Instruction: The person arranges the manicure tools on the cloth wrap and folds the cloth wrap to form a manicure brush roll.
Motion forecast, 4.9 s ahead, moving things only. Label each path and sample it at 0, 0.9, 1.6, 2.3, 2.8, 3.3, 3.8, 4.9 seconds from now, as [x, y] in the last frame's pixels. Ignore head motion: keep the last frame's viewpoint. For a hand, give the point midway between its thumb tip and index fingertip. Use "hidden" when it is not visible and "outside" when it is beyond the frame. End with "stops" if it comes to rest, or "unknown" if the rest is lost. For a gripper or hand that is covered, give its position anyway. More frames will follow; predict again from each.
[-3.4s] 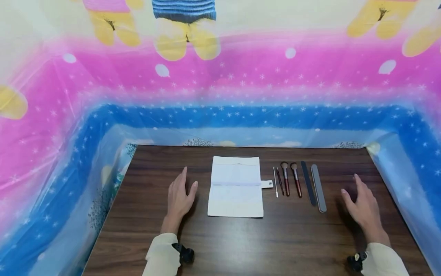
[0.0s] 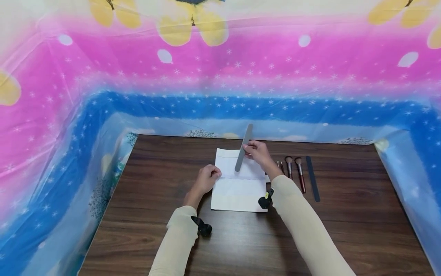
grey nail file: [244, 147] [227, 159] [223, 171] [226, 166] [224, 167] [223, 176] stops
left hand: [217, 172] [217, 172] [216, 171] [214, 172] [215, 170] [214, 170] [213, 179] [212, 196]
right hand: [239, 145] [223, 156] [220, 169] [222, 164] [222, 161] [222, 164] stops

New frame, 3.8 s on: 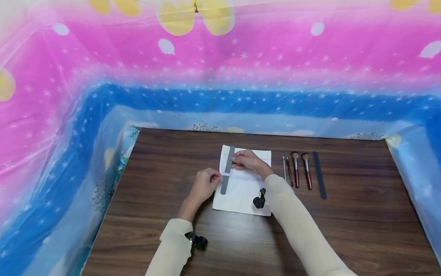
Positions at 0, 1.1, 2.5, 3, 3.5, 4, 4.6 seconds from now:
grey nail file: [228, 170] [226, 174] [232, 180] stops
black nail file: [320, 175] [320, 175] [320, 175] [320, 174] [310, 157] [254, 152] [238, 169]
left hand: [217, 175] [216, 192] [231, 175] stops
right hand: [227, 157] [226, 161] [314, 162] [310, 169] [300, 151] [251, 147] [235, 162]

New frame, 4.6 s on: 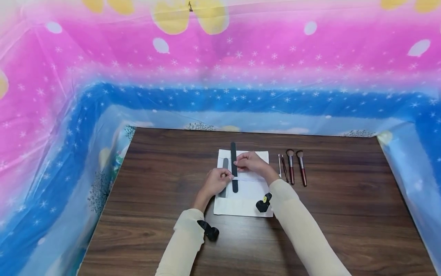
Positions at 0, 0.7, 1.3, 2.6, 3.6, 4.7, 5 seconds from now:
black nail file: [234, 167] [236, 175] [237, 180] [248, 180] stops
red-handled fluffy brush: [302, 168] [302, 168] [302, 168] [305, 169] [259, 156] [251, 166] [251, 167]
left hand: [228, 175] [228, 175] [228, 175] [240, 176] stops
right hand: [231, 161] [232, 157] [234, 168] [294, 161] [253, 148] [243, 155] [244, 158]

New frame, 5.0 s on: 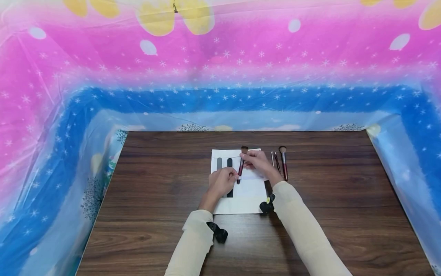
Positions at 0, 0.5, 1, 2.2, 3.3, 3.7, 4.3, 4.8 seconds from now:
red-handled fluffy brush: [242, 165] [240, 175] [245, 170] stops
red-handled fluffy brush: [284, 163] [284, 163] hidden [286, 164] [253, 157] [248, 164] [248, 165] [247, 176]
right hand: [237, 157] [236, 166] [255, 154] [278, 160] [247, 151] [242, 158] [242, 156] [243, 166]

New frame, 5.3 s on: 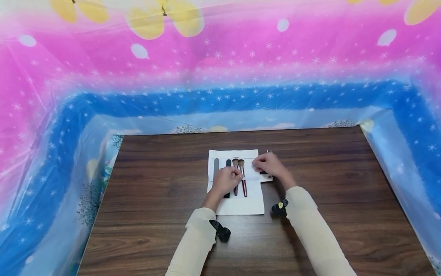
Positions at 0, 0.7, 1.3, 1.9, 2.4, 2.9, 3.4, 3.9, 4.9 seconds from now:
thin red brush: [273, 161] [275, 165] [265, 151] [249, 160] [248, 167] [246, 165] [245, 166] [247, 167] [248, 175]
right hand: [248, 162] [269, 161] [257, 147] [243, 155] [241, 160] [240, 156] [239, 158] [238, 159] [242, 167]

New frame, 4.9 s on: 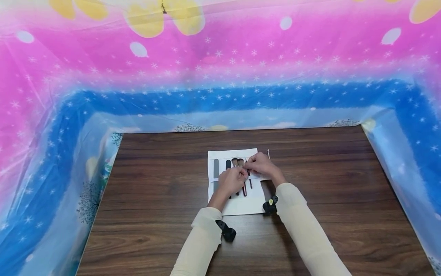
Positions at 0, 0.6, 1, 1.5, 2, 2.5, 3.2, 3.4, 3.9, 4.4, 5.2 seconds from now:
metal cuticle pusher: [269, 155] [269, 155] [274, 166] [279, 162] [258, 157] [256, 160] [256, 172] [256, 171] [257, 182] stops
left hand: [242, 174] [244, 175] [247, 175] [248, 176] [247, 176] [247, 176] [247, 176] [248, 176] [248, 175] [242, 167] [208, 150]
right hand: [242, 166] [265, 158] [265, 161] [266, 155] [249, 152] [248, 156] [249, 163] [248, 158] [253, 169] [260, 162] [260, 207]

